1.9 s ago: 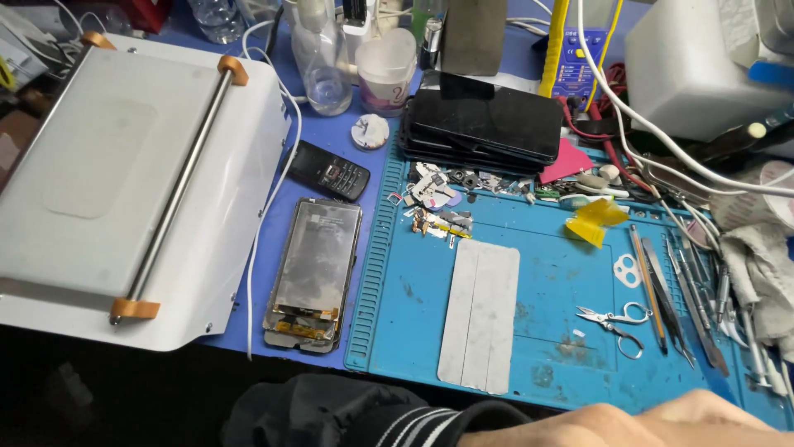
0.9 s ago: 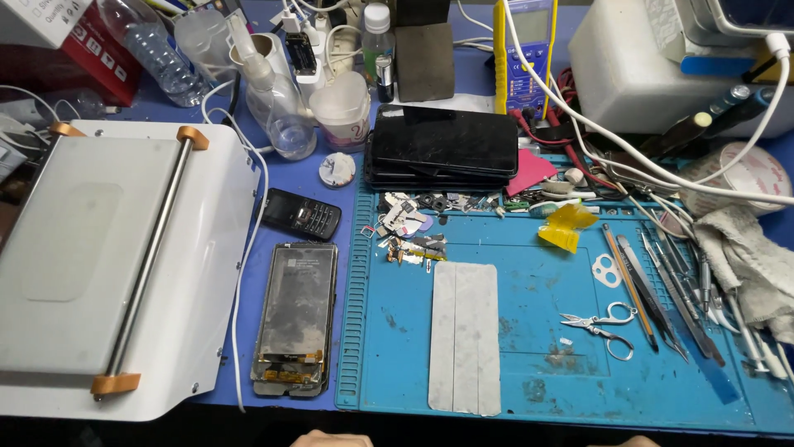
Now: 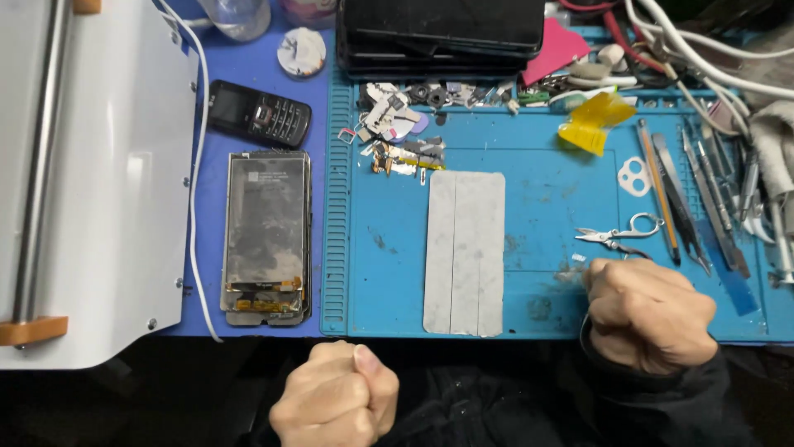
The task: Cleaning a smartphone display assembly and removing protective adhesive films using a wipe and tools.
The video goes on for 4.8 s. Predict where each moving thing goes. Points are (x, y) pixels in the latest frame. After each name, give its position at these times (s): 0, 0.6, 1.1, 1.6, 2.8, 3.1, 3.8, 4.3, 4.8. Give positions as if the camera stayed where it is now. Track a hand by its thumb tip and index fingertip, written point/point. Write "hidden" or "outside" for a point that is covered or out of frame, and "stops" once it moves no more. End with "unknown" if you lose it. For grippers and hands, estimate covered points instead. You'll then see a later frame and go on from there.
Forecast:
small white plastic scraper piece with holes: (634, 176) (634, 176) (634, 176) (639, 171) (568, 215) (572, 206) (546, 268) (560, 264) (554, 275)
phone-shaped panel with grey-white film: (465, 253) (471, 260) (488, 261) (492, 256) (501, 257) (504, 259) (495, 269) stops
left hand: (367, 348)/(346, 428) (500, 324)/(445, 244) (502, 327)/(481, 264) (504, 347)/(492, 289) (485, 317)/(484, 295) (489, 322)/(485, 302) (500, 346)/(510, 302) (511, 344)/(504, 315) (513, 334)/(510, 313)
right hand: (583, 314)/(601, 332) (566, 263)/(551, 260) (658, 204)/(657, 205) (632, 186)/(652, 158) (587, 212)/(591, 204) (593, 199)/(599, 203) (562, 290)/(551, 273) (577, 278)/(572, 261) (575, 289)/(567, 269)

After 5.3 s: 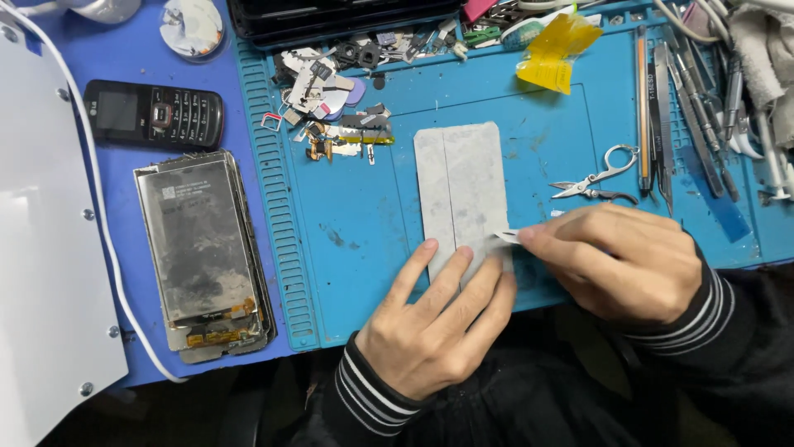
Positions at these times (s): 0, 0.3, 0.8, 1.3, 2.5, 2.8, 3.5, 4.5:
small white plastic scraper piece with holes: (509, 236) (495, 238) (481, 196) (479, 185) (455, 187) (456, 241) (459, 238) (468, 163)
left hand: (495, 295)/(508, 270) (498, 298)/(510, 274) (500, 300)/(510, 278) (502, 305)/(514, 280) (504, 309)/(510, 291) (503, 309)/(510, 293) (502, 308)/(507, 293) (502, 280)/(505, 292)
right hand: (543, 255)/(528, 237) (528, 275)/(505, 249) (515, 229)/(492, 207) (500, 222)/(481, 197) (475, 233)/(453, 206) (488, 271)/(466, 241) (491, 265)/(472, 240) (494, 216)/(472, 177)

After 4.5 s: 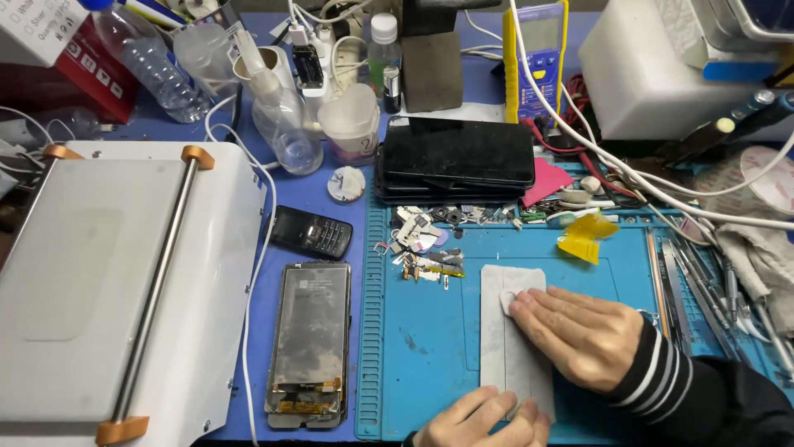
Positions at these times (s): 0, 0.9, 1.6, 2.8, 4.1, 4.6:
small white plastic scraper piece with holes: (509, 302) (497, 342) (485, 289) (478, 286) (573, 305) (524, 267)
phone-shaped panel with grey-white film: (515, 345) (512, 327) (507, 333) stops
left hand: (535, 402)/(538, 412) (533, 420)/(536, 413) (533, 410)/(535, 400) (531, 410)/(533, 402) (534, 414)/(536, 404) (539, 413)/(540, 405)
right hand: (528, 345)/(511, 312) (521, 364)/(504, 336) (503, 304)/(493, 287) (498, 301)/(482, 281) (606, 294)/(581, 290) (542, 267)/(544, 246)

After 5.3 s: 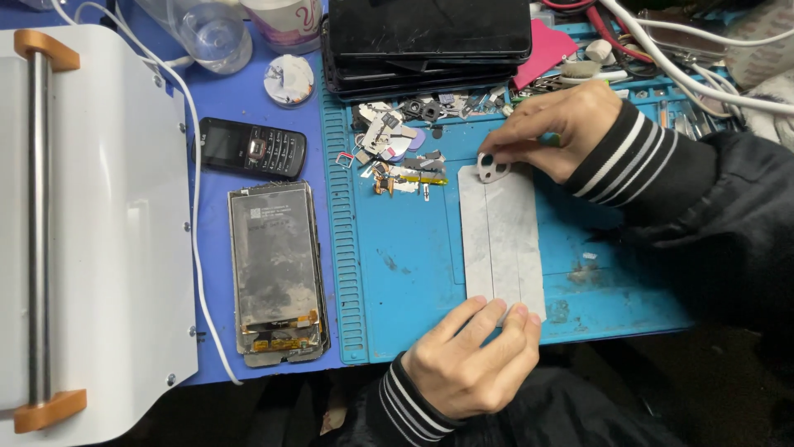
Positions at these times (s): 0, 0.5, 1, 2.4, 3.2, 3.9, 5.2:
small white plastic scraper piece with holes: (491, 168) (504, 159) (502, 163) (474, 173) (481, 190) (469, 190) (522, 218)
right hand: (501, 161)/(483, 154) (516, 153)/(500, 145) (521, 151)/(501, 145) (488, 173)/(477, 155) (492, 193)/(491, 181) (481, 190)/(479, 173) (540, 227)/(525, 211)

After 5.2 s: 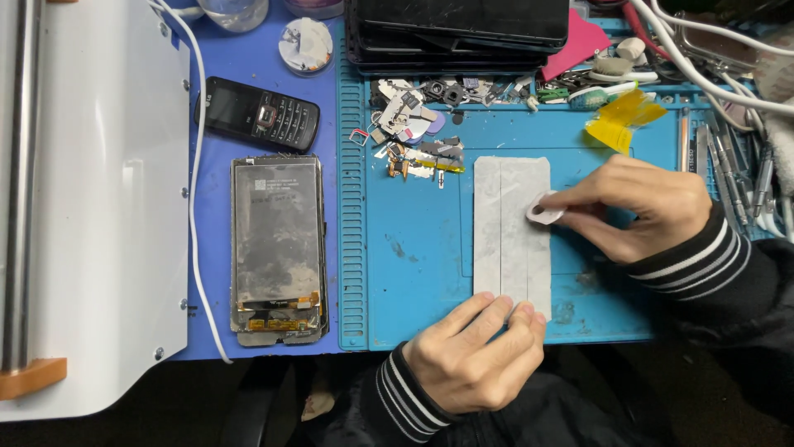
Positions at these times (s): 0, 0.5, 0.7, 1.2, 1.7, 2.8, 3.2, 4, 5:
small white plastic scraper piece with holes: (543, 212) (517, 237) (491, 218) (487, 223) (480, 222) (492, 268) (491, 260) hidden (539, 216)
phone-shaped panel with grey-white film: (512, 240) (510, 243) (512, 246) (509, 249) (507, 257) (512, 227) (511, 234) (513, 242) (514, 244)
right hand: (560, 223)/(548, 205) (539, 247)/(520, 229) (509, 227)/(494, 211) (509, 234)/(489, 216) (498, 239)/(483, 213) (502, 280)/(497, 255) (516, 291)/(493, 267) (533, 247)/(515, 220) (544, 271)/(528, 242)

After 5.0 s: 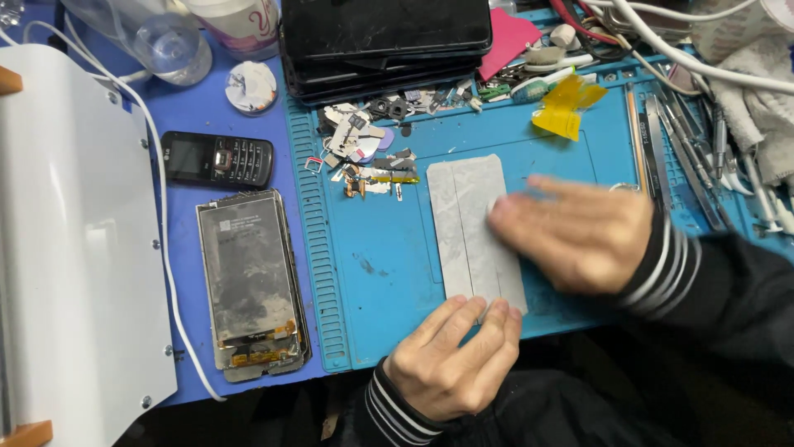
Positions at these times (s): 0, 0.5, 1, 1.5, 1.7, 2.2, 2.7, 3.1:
small white plastic scraper piece with holes: (494, 209) (487, 230) (485, 263) (482, 282) (484, 281) (496, 243) (501, 244) (507, 243)
left hand: (511, 322)/(515, 310) (508, 324)/(515, 308) (509, 326)/(515, 312) (509, 326)/(511, 320) (507, 325)/(505, 327) (506, 326)/(500, 333) (501, 329)/(493, 342) (496, 329)/(491, 342)
right hand: (508, 260)/(488, 235) (508, 268)/(487, 243) (510, 282)/(493, 255) (512, 295)/(493, 267) (515, 298)/(495, 271) (521, 273)/(502, 251) (517, 303)/(499, 278) (521, 303)/(504, 280)

